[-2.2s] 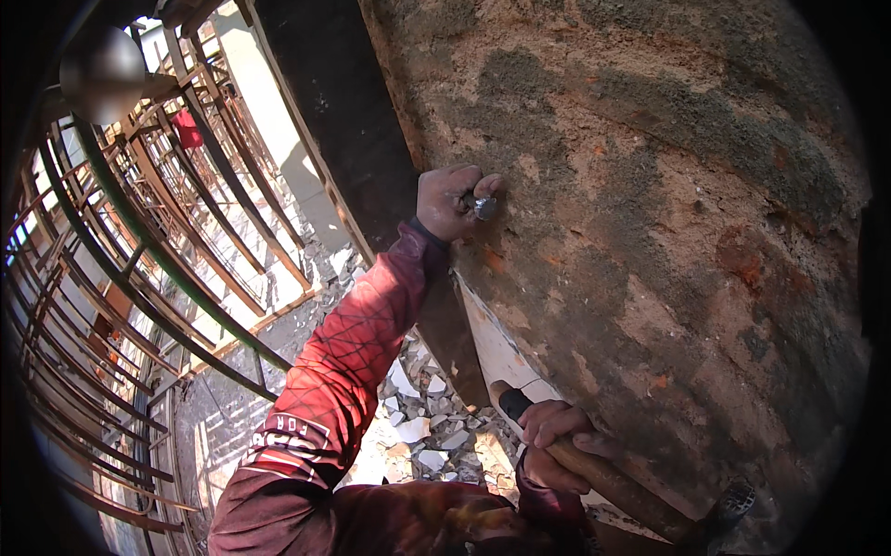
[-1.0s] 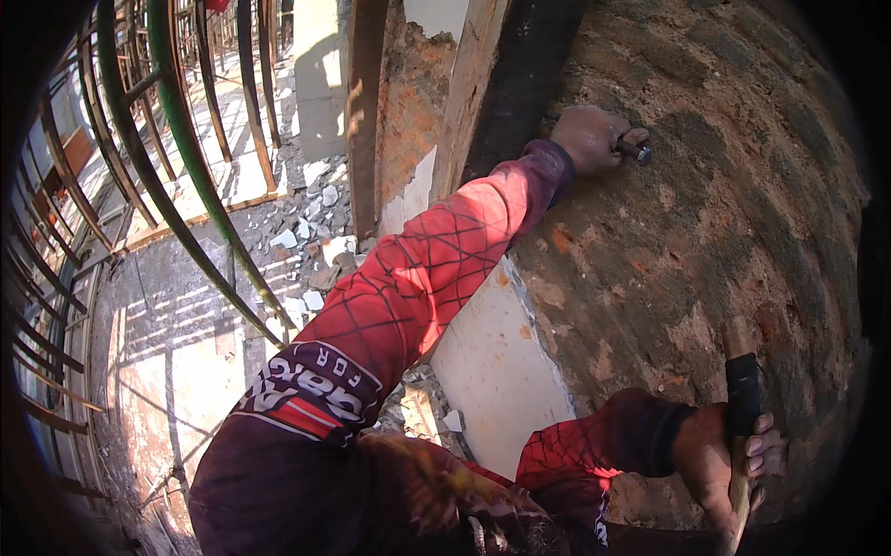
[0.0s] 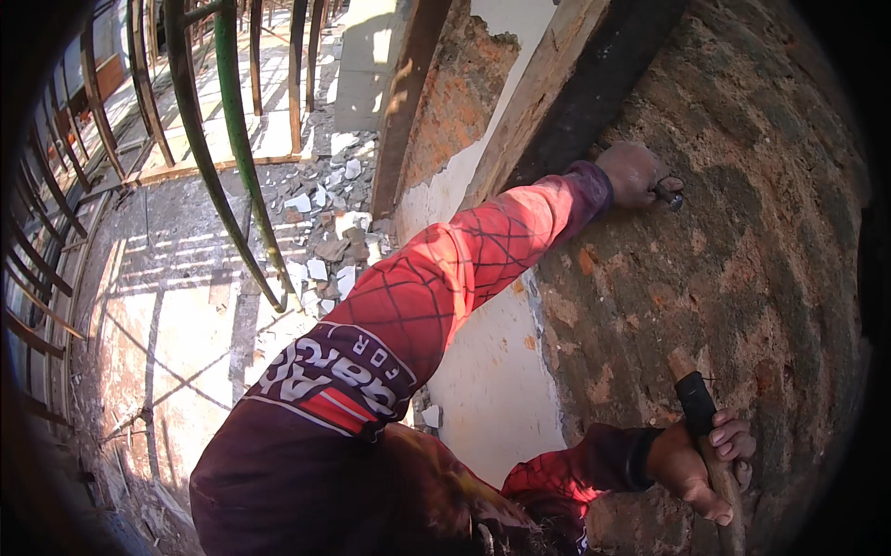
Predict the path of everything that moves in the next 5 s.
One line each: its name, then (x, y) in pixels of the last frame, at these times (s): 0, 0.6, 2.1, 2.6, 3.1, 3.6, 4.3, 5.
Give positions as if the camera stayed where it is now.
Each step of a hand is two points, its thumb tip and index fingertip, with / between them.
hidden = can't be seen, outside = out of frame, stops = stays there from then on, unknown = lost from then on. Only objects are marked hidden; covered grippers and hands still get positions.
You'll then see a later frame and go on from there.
steel chisel: (664, 193) (667, 186) (645, 201) (633, 193) (652, 210) (629, 199) (631, 203) (638, 225)
wooden-handled hammer: (717, 466) (726, 415) (687, 503) (706, 506) (713, 490) (702, 448) (609, 324) (687, 411)
left hand: (664, 191)/(652, 183) (673, 209)/(680, 201) (681, 242)/(686, 228) (667, 221)/(658, 210) (669, 216)/(656, 206) (647, 203)/(626, 194) (636, 229)/(645, 220) (645, 246)/(655, 239)
right hand: (724, 520)/(743, 460) (724, 440)/(757, 418) outside/(731, 517) (719, 546)/(730, 493) (735, 536)/(738, 495) (698, 458)/(699, 410) (599, 327)/(587, 335) (717, 425)/(700, 387)

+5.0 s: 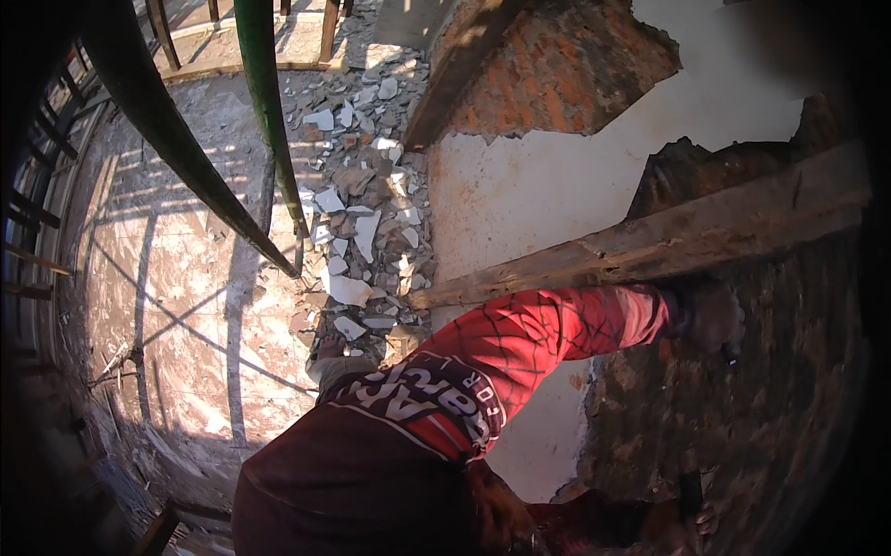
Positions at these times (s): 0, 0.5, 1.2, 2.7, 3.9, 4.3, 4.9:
steel chisel: (725, 334) (729, 318) (725, 294) (726, 294) (713, 298) stops
wooden-handled hammer: (692, 517) (690, 528) (660, 424) (690, 498) (646, 540) outside (632, 385)
left hand: (718, 345)/(727, 340) (723, 332)/(737, 329) (715, 320)/(725, 312) (712, 309)/(714, 299) (682, 305)/(702, 261) (654, 273)/(643, 188) (656, 284)/(643, 215)
right hand: (704, 537)/(707, 503) (693, 532)/(697, 500) (657, 427)/(635, 423) (692, 496)/(679, 482) (670, 497)/(668, 491) outside (618, 385)/(609, 384)

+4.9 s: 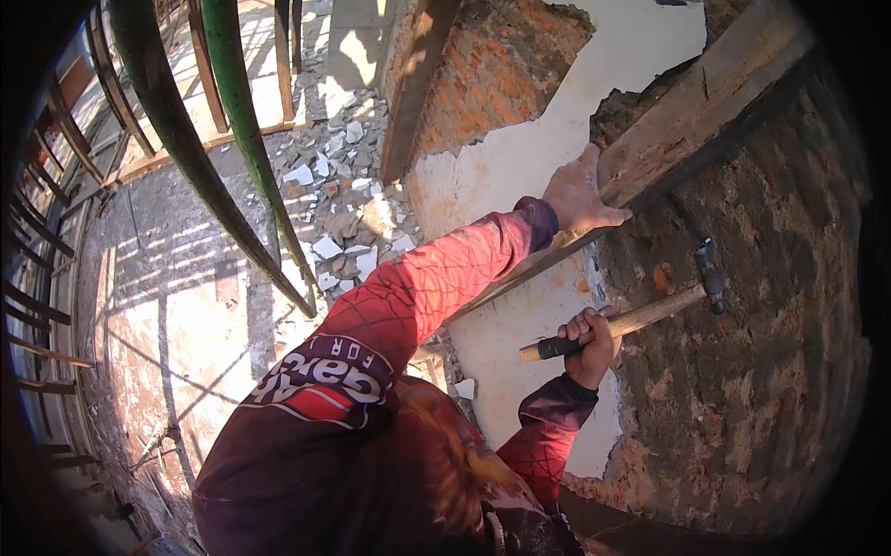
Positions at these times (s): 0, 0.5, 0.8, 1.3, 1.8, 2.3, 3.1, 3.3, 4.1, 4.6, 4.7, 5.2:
steel chisel: (688, 220) (688, 220) (688, 220) (688, 220) (688, 220) (688, 220) (660, 224) (662, 221) (661, 232) (694, 260) (709, 267) (726, 227)
wooden-handled hammer: (638, 318) (638, 324) (736, 497) (684, 347) (678, 300) (658, 346) (635, 404) (651, 386) (647, 327) (633, 409) (637, 420) (663, 427)
left hand: (622, 218)/(592, 165) (622, 220)/(591, 166) (616, 206)/(584, 154) (618, 209)/(584, 155) (620, 214)/(590, 166) (621, 263)/(601, 208) (665, 211)/(671, 235) (650, 201)/(644, 224) (662, 207)/(651, 229) (713, 269)/(700, 291) (722, 276)/(707, 291) (741, 225)/(730, 243)
right hand: (624, 322)/(616, 325) (616, 309)/(609, 314) (758, 492)/(749, 488) (649, 343)/(641, 346) (667, 321)/(671, 339) (630, 366)/(627, 373) (615, 425)/(596, 426) (631, 397)/(626, 400) (635, 350)/(643, 360) (615, 424)/(600, 430) (622, 432)/(604, 436) (661, 438)/(633, 432)

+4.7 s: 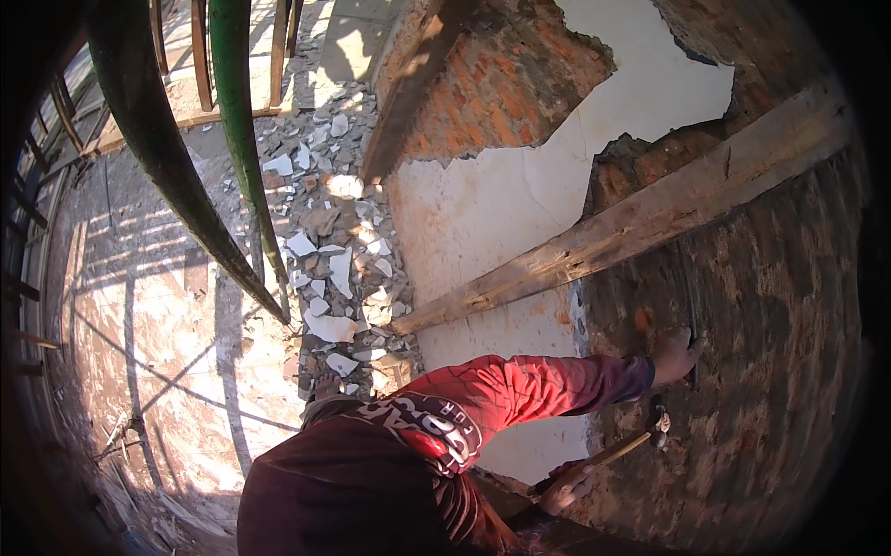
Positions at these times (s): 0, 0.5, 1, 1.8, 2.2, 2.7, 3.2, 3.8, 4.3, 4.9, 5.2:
steel chisel: (692, 327) (712, 291) (720, 279) (736, 287) (737, 282) (739, 287) (743, 278) (743, 255) (725, 274) (732, 281) (740, 267)
wooden-handled hammer: (606, 456) (630, 465) (664, 421) (685, 419) (704, 481) (697, 460) (703, 456) (690, 376) (714, 464) (712, 483) (715, 491)
left hand: (702, 335)/(686, 346) (728, 292)/(714, 304) (727, 274)/(718, 285) (741, 271)/(735, 285) (739, 259)/(728, 272) (737, 251)/(730, 265) (741, 243)/(734, 259) (746, 237)/(744, 247) (733, 268)/(721, 284) (745, 272)/(739, 289) (743, 241)/(742, 262)
right hand: (591, 466)/(573, 467) (627, 474)/(601, 467) (674, 434)/(640, 418) (690, 428)/(658, 402) (698, 502)/(708, 458) (696, 489)/(704, 447) (710, 476)/(711, 438) (708, 402)/(685, 386) (728, 502)/(733, 459) (723, 495)/(709, 467) (725, 497)/(713, 478)

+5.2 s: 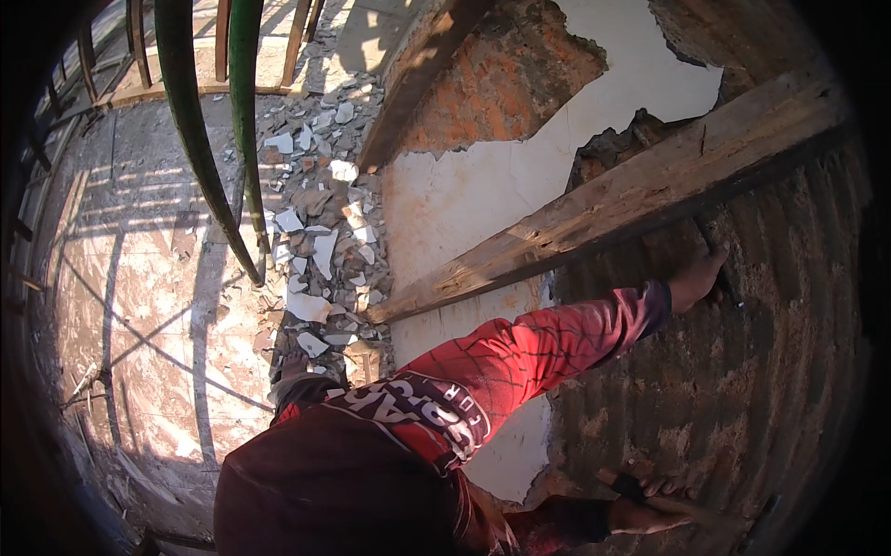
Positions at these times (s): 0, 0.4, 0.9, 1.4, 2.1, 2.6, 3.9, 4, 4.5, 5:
steel chisel: (718, 261) (708, 257) (708, 266) (705, 265) (700, 255) (694, 254) (361, 231) (326, 228) (269, 135) (163, 178)
wooden-handled hammer: (682, 507) (666, 387) (659, 391) (647, 373) (684, 446) (691, 450) (268, 347) (201, 305) (210, 198) (236, 214)
white plaster slab: hidden hidden hidden hidden (598, 102) (598, 102) (598, 102) (598, 102) (592, 118) (509, 80)
left hand: (723, 242)/(722, 266) (714, 235)/(715, 260) (713, 247)/(707, 257) (708, 248)/(704, 245) (701, 233)/(692, 223) (691, 223)/(687, 226) (274, 338)/(280, 293) (227, 290)/(215, 278) (237, 185)/(230, 151) (237, 184)/(230, 164)
right hand: (693, 515)/(680, 493) (667, 395)/(655, 385) (656, 380)/(639, 379) (659, 387)/(642, 380) (704, 446)/(691, 429) (704, 445)/(691, 427) (326, 335)/(334, 315) (411, 220)/(425, 209) (602, 121)/(642, 145) (497, 77)/(525, 86)

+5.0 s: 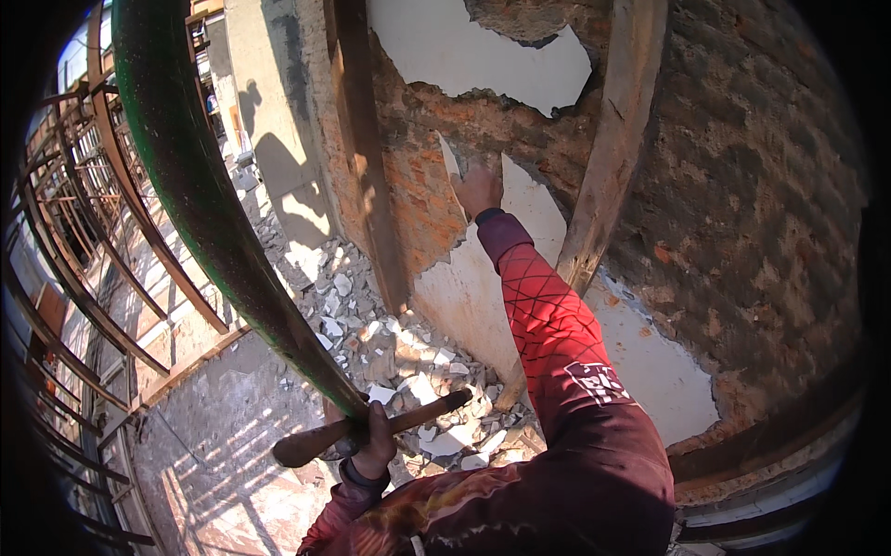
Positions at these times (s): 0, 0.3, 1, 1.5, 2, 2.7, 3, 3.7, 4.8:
steel chisel: (315, 442) (300, 461) (313, 506) (245, 478) (230, 425) (228, 355) (227, 357) (232, 358) (294, 356)
wooden-handled hammer: (394, 423) (396, 423) (392, 421) (400, 425) (405, 422) (394, 409) (387, 400) (396, 394) (412, 404)
white plaster slab: (459, 174) (511, 187) (403, 322) hidden hidden hidden hidden hidden hidden
left hand: (376, 405)/(357, 396) (378, 407)/(355, 394) (381, 408)/(357, 397) (376, 407)/(366, 397) (365, 402)/(356, 386) (342, 380)/(351, 376) (340, 377)/(342, 372) (344, 374)/(352, 373) (371, 386)/(364, 373)
right hand: (451, 180)/(471, 167) (493, 179)/(511, 157) (417, 266)/(423, 246) (480, 498)/(491, 491) (495, 518)/(498, 517) (529, 543)/(529, 545) outside outside (551, 527)/(548, 529)

